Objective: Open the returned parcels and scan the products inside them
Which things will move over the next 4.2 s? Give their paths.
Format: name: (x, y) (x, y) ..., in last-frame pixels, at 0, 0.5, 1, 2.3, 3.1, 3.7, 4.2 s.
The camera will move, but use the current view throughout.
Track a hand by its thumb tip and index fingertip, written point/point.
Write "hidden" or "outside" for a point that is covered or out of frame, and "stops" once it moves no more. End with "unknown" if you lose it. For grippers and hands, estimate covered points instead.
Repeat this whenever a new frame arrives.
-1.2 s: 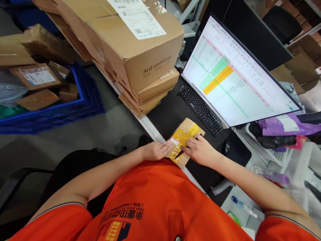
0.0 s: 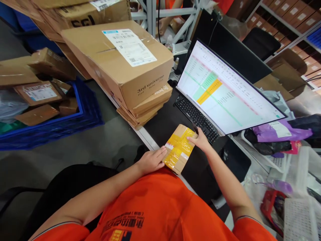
small cardboard box with yellow tape: (179, 149) (182, 150) (178, 150) (178, 152) (175, 152) (174, 154) (178, 157)
slim black utility knife: (195, 129) (199, 135) (201, 139) (201, 159) (200, 172) (195, 166) (205, 161)
left hand: (163, 160)/(166, 153) (168, 153)/(168, 153) (167, 145)/(169, 141) (183, 140)/(189, 132) (169, 166)/(181, 157) (170, 167)/(178, 165) (179, 177)/(176, 180)
right hand: (189, 136)/(195, 127) (190, 143)/(195, 133) (188, 144)/(197, 137) (202, 165)/(198, 161) (207, 170)/(198, 167) (205, 167)/(198, 161) (202, 158)/(201, 152)

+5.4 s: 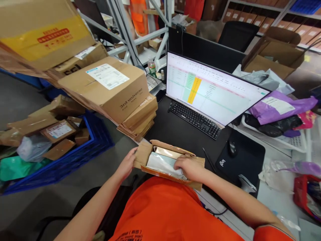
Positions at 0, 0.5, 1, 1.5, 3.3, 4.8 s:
small cardboard box with yellow tape: (168, 165) (166, 165) (165, 163) (168, 163) (152, 138) (152, 138)
pale blue product box: (166, 161) (161, 163) (161, 160) (166, 152) (189, 156) (178, 150)
flat cream product box: (168, 153) (168, 153) (165, 147) (171, 138) (205, 166) (205, 166)
grey handheld barcode scanner: (246, 184) (246, 184) (246, 184) hidden (242, 188) (209, 179)
white wrapping bag: (161, 167) (172, 173) (169, 174) (163, 167) (166, 128) (166, 128)
left hand: (138, 154)/(140, 146) (165, 184)/(164, 174) (162, 180)/(162, 182) (158, 174)/(159, 176) (184, 167)/(178, 154) (174, 163)/(168, 151)
right hand: (182, 168)/(176, 171) (175, 168)/(168, 166) (168, 169)/(167, 154) (173, 165)/(173, 149) (238, 187)/(241, 187) (205, 180)/(206, 177)

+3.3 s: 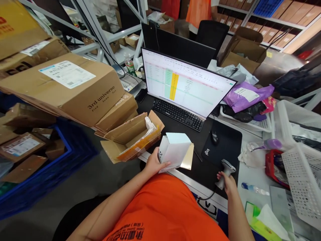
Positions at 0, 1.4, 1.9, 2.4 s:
pale blue product box: (174, 151) (163, 146) (177, 154) (182, 156)
grey handheld barcode scanner: (226, 172) (196, 169) (214, 170) (232, 170)
left hand: (170, 162)/(163, 150) (159, 160)/(152, 149) (170, 165)/(167, 151) (178, 153)/(178, 146)
right hand: (222, 171)/(225, 171) (191, 171)/(193, 168) unknown

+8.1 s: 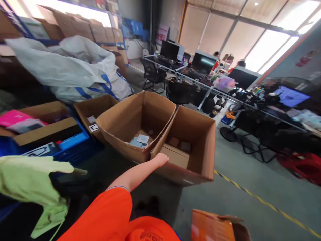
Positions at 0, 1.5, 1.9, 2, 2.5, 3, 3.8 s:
small cardboard box with yellow tape: hidden hidden (74, 98) (59, 97) (37, 89) outside outside
white wrapping bag: hidden hidden hidden (76, 100) (76, 100) (76, 100) outside
left hand: (167, 164)/(166, 162) (90, 157)/(90, 156) unknown

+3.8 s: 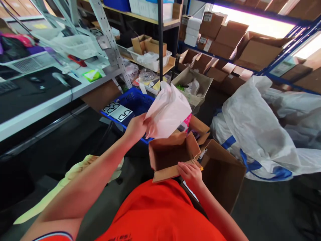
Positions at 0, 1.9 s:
small cardboard box with yellow tape: (173, 156) (313, 108)
white wrapping bag: (167, 112) (177, 134)
left hand: (150, 120)/(151, 125) (161, 140)/(165, 140)
right hand: (182, 168)/(177, 167) (198, 133)/(190, 132)

